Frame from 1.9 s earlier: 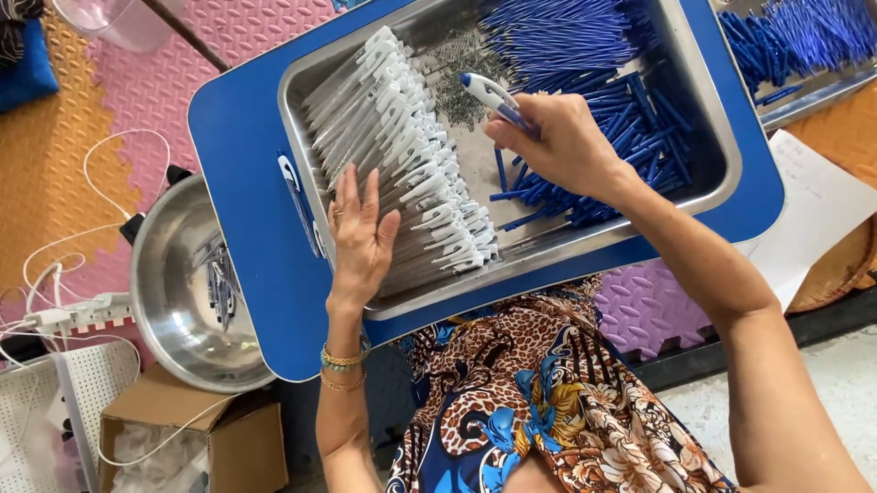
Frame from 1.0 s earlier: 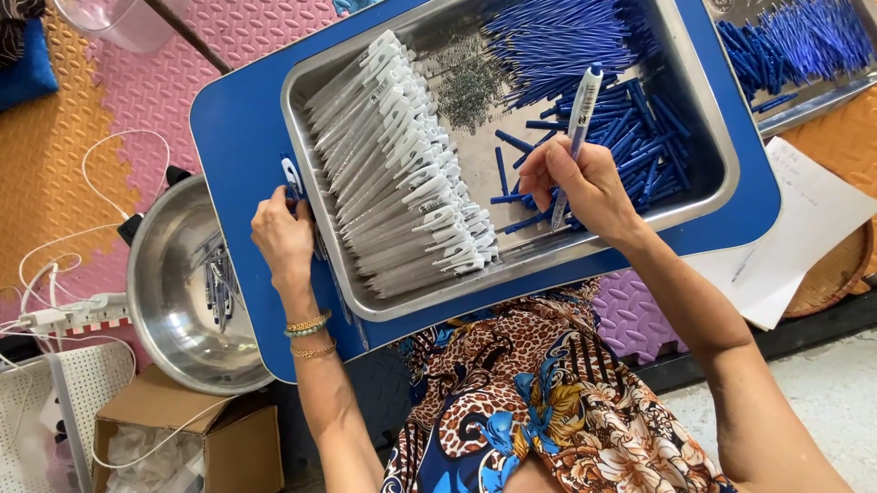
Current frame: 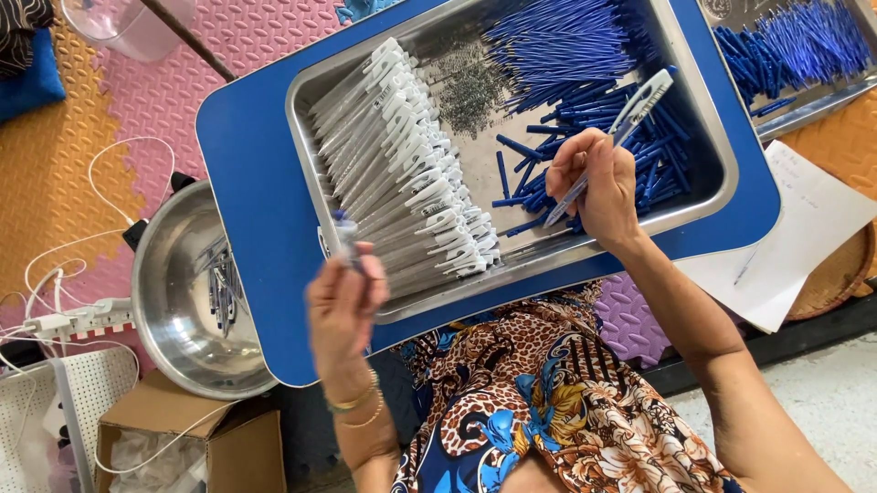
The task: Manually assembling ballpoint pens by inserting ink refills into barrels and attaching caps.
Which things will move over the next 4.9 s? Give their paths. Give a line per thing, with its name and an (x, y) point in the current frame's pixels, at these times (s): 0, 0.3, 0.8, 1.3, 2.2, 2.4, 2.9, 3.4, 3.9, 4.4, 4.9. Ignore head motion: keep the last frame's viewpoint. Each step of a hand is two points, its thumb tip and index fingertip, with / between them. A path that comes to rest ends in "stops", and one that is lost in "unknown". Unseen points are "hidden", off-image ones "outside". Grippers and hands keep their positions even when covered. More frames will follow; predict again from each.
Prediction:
assembled blue and white ballpoint pen: (610, 144) (598, 164) (557, 195) (550, 214) (510, 296) (542, 265) (480, 143) (471, 132) (515, 92) (589, 72) (640, 93)
clear pen barrel with white clip: (352, 253) (428, 245) (415, 228) (422, 234) (417, 232) (408, 234) (431, 247) (435, 249) (446, 262) (417, 250) (423, 251)
blue pen plunger: (338, 215) (421, 201) (419, 173) (433, 175) (416, 178) (415, 179) (441, 196) (451, 198) (472, 162) (547, 118) hidden
left hand: (355, 268)/(359, 245) (421, 251)/(438, 231) (418, 223)/(443, 203) (427, 222)/(450, 204) (427, 233)/(442, 210) (422, 229)/(438, 204) (436, 237)/(454, 211) (440, 241)/(455, 211) (455, 262)/(471, 231) (420, 251)/(445, 227) (430, 251)/(453, 228)
right hand: (608, 137)/(558, 164) (583, 153)/(550, 181) (476, 219)/(481, 208) (454, 231)/(469, 218) (457, 263)/(446, 262) (463, 255)/(469, 250) (452, 187)/(433, 183) (440, 181)/(450, 188) (472, 128)/(490, 143) (551, 89)/(549, 104) (630, 125)/(631, 126)

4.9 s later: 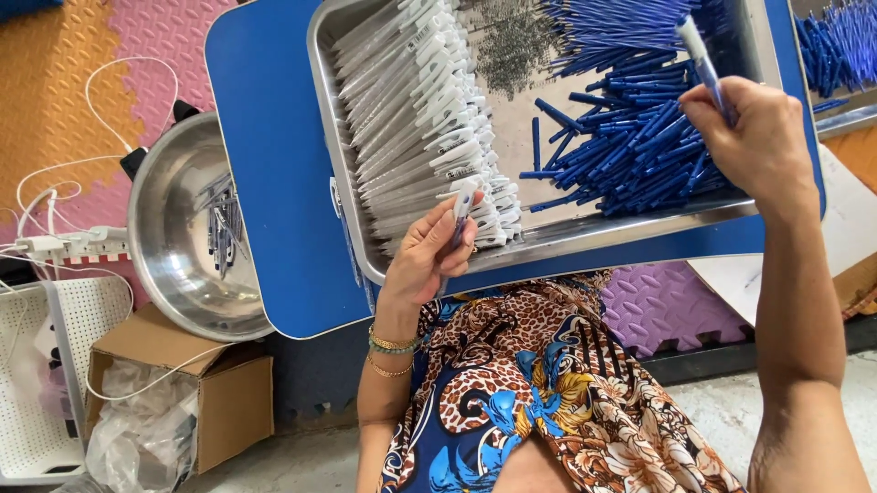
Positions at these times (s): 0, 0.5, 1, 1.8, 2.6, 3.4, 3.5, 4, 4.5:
assembled blue and white ballpoint pen: (706, 71) (575, 130) (535, 152) (589, 148) (632, 112) (653, 92) (665, 85) hidden hidden
clear pen barrel with white clip: (459, 219) (484, 209) (431, 221) (473, 227) (479, 219) (479, 220) (480, 220) (468, 229) (461, 213)
thin blue ink refill: hidden hidden hidden (533, 192) (551, 177) (571, 162) (580, 155) (615, 3) hidden
left hand: (453, 219)/(480, 197) (495, 215)/(501, 188) (456, 212)/(478, 209) (483, 233)/(496, 205) (476, 227)/(503, 198) (477, 224)/(505, 197) (475, 224)/(503, 197) (469, 236)/(490, 200) (457, 219)/(482, 184)
right hand: (687, 106)/(687, 108) (536, 169)/(505, 181) (498, 192)/(483, 206) (548, 169)/(526, 191) (583, 141)/(563, 156) (603, 125)/(582, 138) (611, 118)/(591, 133) outside outside/(649, 1)

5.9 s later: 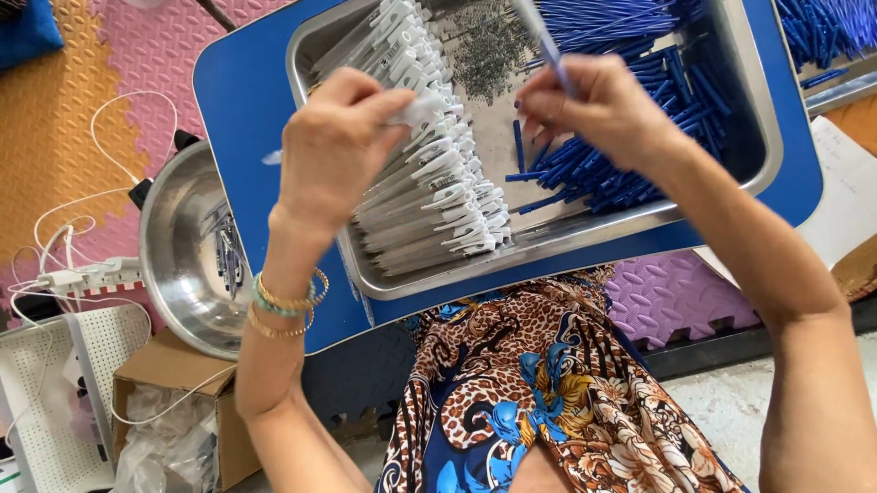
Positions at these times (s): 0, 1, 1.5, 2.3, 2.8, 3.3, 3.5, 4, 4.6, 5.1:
assembled blue and white ballpoint pen: (545, 44) (506, 13) (561, 50) (622, 183) (623, 181) (622, 183) (622, 184) (631, 183) (653, 206) (609, 196)
clear pen barrel with white clip: hidden hidden hidden hidden (333, 235) (334, 235) (337, 246) (294, 267) (375, 252) (423, 231)
blue pen plunger: hidden hidden hidden hidden hidden (315, 194) (313, 201) (248, 223) (335, 192) (425, 159)
left hand: (419, 124)/(407, 98) (415, 135)/(404, 93) (423, 165)/(405, 114) (329, 207)/(319, 180) (341, 253)/(325, 225) (349, 252)/(324, 223) (350, 250)/(319, 221) (310, 268)/(262, 235) (395, 261)/(357, 203) (423, 245)/(431, 200)
right hand: (534, 102)/(524, 103) (497, 43)/(497, 40) (540, 98)/(534, 92) (601, 196)/(563, 210) (603, 189)/(565, 209) (598, 194)/(564, 213) (601, 193)/(567, 210) (617, 198)/(576, 215) (669, 213)/(615, 189) (510, 218)/(520, 207)

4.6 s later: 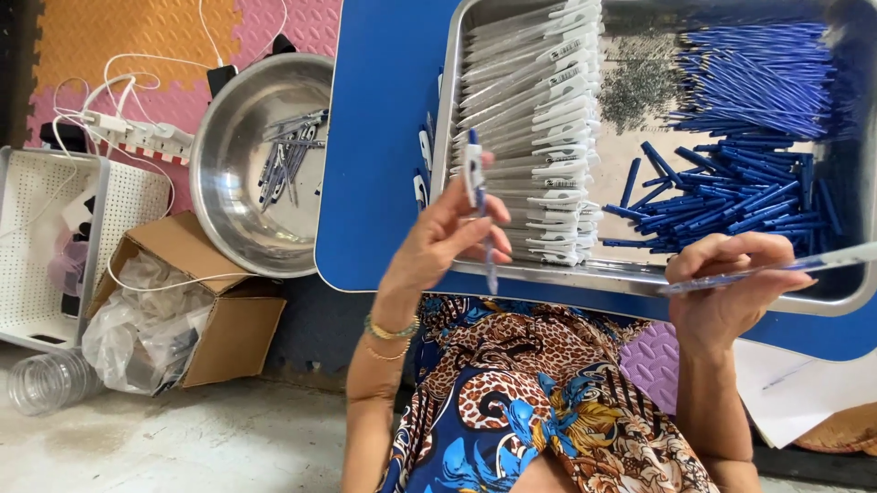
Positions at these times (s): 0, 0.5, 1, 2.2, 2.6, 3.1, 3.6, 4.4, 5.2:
assembled blue and white ballpoint pen: (774, 270) (750, 242) (716, 254) (637, 324) (616, 323) (616, 319) (753, 306) (747, 266) outside
clear pen barrel with white clip: (481, 208) (532, 208) (558, 221) (564, 234) (563, 237) (564, 235) (581, 283) (574, 282) (569, 248)
blue pen plunger: (473, 137) (569, 143) (600, 162) (597, 171) (596, 178) (596, 176) (636, 259) (653, 250) (773, 187)
left hand: (494, 225)/(488, 156) (529, 221)/(552, 184) (550, 230)/(573, 196) (556, 242)/(573, 201) (558, 229)/(573, 204) (561, 229)/(578, 204) (573, 281)/(603, 260) (563, 281)/(595, 254) (558, 250)/(587, 221)
right hand: (795, 280)/(735, 243) (631, 228)/(652, 221) (598, 224)/(612, 216) (576, 255)/(580, 261) (564, 277)/(569, 262) (571, 262)/(567, 257) (679, 241)/(653, 214) (685, 236)/(660, 240) (801, 164)/(796, 171)

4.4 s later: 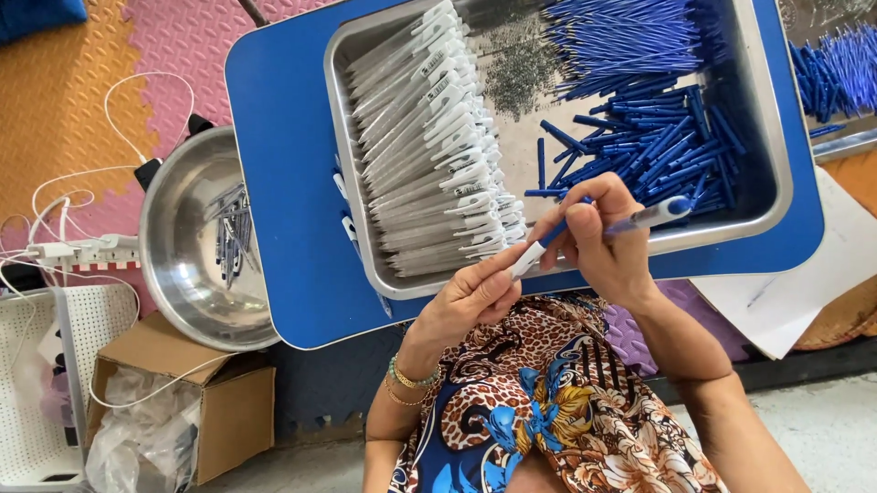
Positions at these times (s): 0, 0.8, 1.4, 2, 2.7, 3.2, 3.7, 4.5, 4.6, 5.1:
assembled blue and white ballpoint pen: (644, 219) (773, 104) (722, 124) (587, 158) (582, 161) (601, 151) (633, 130) (674, 127) (676, 127) (684, 123)
clear pen barrel with white clip: (513, 274) (496, 244) (497, 238) (493, 213) (470, 201) (455, 202) (447, 204) (438, 204) stops
blue pen plunger: (559, 229) (657, 131) hidden hidden hidden hidden hidden hidden hidden hidden
thin blue ink refill: hidden hidden hidden hidden hidden (528, 186) (542, 173) (552, 167) stops
left hand: (501, 276)/(524, 241) (487, 248)/(503, 213) (488, 246)/(505, 210) (497, 213)/(513, 192) (478, 198)/(483, 207) (469, 199)/(484, 193) (460, 208)/(472, 187) (448, 214)/(459, 178) (446, 213)/(457, 177) (449, 219)/(451, 179)
right hand: (579, 209)/(565, 215) (671, 103)/(671, 110) (702, 133)/(723, 125) (534, 179)/(508, 192) (529, 182)/(503, 190) (537, 181)/(520, 176) (555, 171)/(548, 161) (593, 150)/(585, 150) stops

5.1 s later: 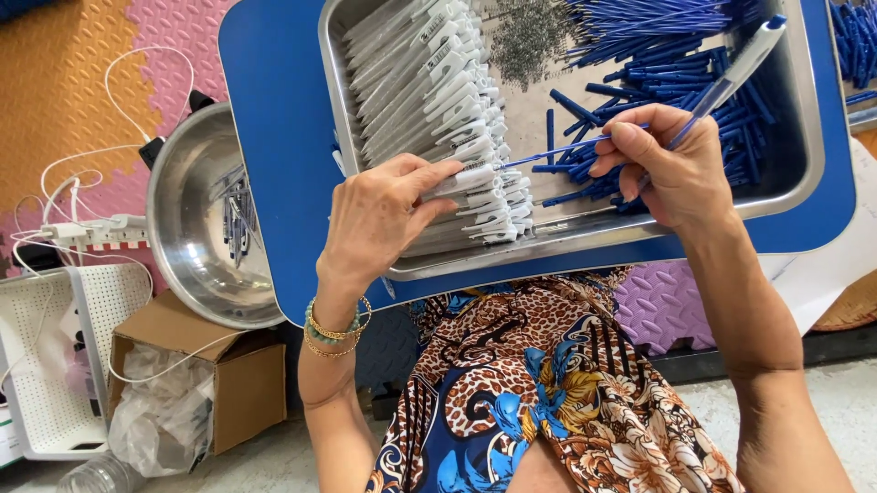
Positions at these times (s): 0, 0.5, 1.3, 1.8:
assembled blue and white ballpoint pen: (713, 99) (705, 105) (750, 79) (766, 53)
clear pen barrel with white clip: (441, 189) (441, 184) (446, 122) (522, 36)
thin blue ink refill: (569, 147) (573, 146) (626, 81) hidden
left hand: (454, 205)/(457, 164) (454, 192)/(450, 166) (479, 138)/(470, 104) (533, 53)/(530, 35)
right hand: (613, 129)/(606, 131) (620, 126)/(613, 130) (671, 67)/(665, 74) outside

